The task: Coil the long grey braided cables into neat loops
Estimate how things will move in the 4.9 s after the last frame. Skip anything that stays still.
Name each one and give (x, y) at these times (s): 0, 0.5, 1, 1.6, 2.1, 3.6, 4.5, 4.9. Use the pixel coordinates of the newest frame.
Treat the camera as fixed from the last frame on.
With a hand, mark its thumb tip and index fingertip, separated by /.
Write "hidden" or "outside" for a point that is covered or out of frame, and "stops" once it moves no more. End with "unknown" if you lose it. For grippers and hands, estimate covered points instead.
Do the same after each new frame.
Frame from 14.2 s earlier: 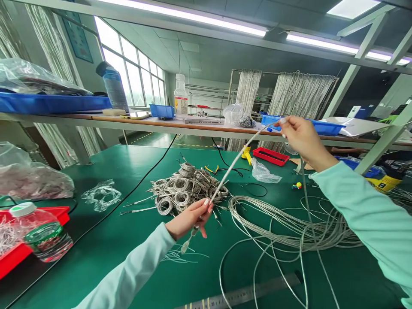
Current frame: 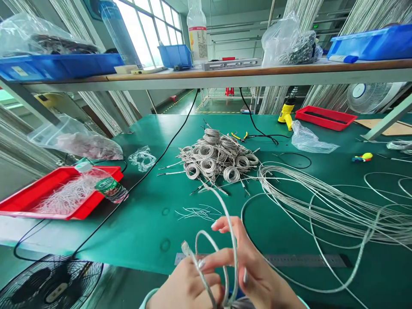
long grey braided cable: (219, 245) (201, 239) (204, 236) (197, 226) (172, 220) (156, 220) (179, 224) (183, 222)
left hand: (224, 296)/outside (187, 258)/(184, 282) (192, 234)/(189, 258) (184, 234)/(173, 261) (135, 244)/(128, 237) (134, 234)/(122, 243) (185, 233)/(189, 240) (167, 223)/(172, 234)
right hand: (239, 273)/(210, 263) (241, 230)/(238, 211) (207, 223)/(203, 220) (189, 172)/(191, 175) (206, 215)/(205, 216) (212, 206)/(213, 210) (199, 252)/(198, 242) (207, 221)/(208, 216)

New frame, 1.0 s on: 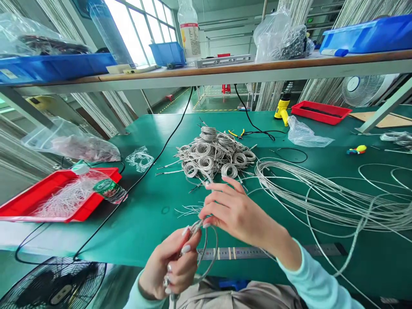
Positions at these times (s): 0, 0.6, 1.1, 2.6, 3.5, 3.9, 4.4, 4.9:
long grey braided cable: (201, 230) (193, 220) (169, 216) (154, 217) (177, 220) (180, 218) (176, 216) (136, 210)
left hand: (190, 229)/(187, 251) (182, 229)/(172, 255) (133, 240)/(126, 234) (133, 232)/(121, 240) (183, 228)/(188, 235) (165, 220)/(170, 230) (162, 224)/(154, 233) (120, 223)/(119, 225)
right hand: (204, 218)/(200, 214) (183, 168)/(186, 172) (202, 210)/(202, 211) (209, 202)/(211, 206) (197, 246)/(196, 236) (203, 215)/(205, 210) (202, 195)/(204, 196) (225, 212)/(216, 215)

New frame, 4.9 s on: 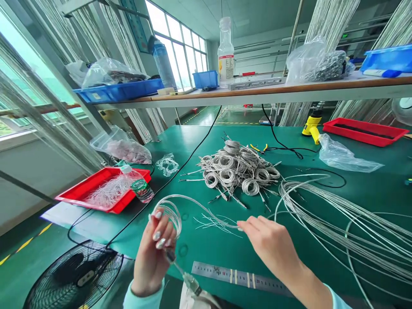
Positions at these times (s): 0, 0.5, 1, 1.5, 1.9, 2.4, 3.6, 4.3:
long grey braided cable: (171, 210) (197, 222) (216, 220) (207, 220) (164, 212) (185, 216) (171, 206) (186, 203)
left hand: (161, 219)/(158, 221) (206, 229)/(206, 226) (202, 217)/(203, 231) (194, 222)/(195, 232) (151, 219)/(141, 219) (191, 222)/(193, 224) (164, 208)/(167, 217) (190, 211)/(195, 217)
right hand: (249, 228)/(239, 230) (205, 247)/(207, 242) (211, 209)/(219, 207) (209, 223)/(217, 214) (237, 220)/(240, 223) (211, 257)/(216, 256) (243, 215)/(245, 221) (225, 226)/(231, 226)

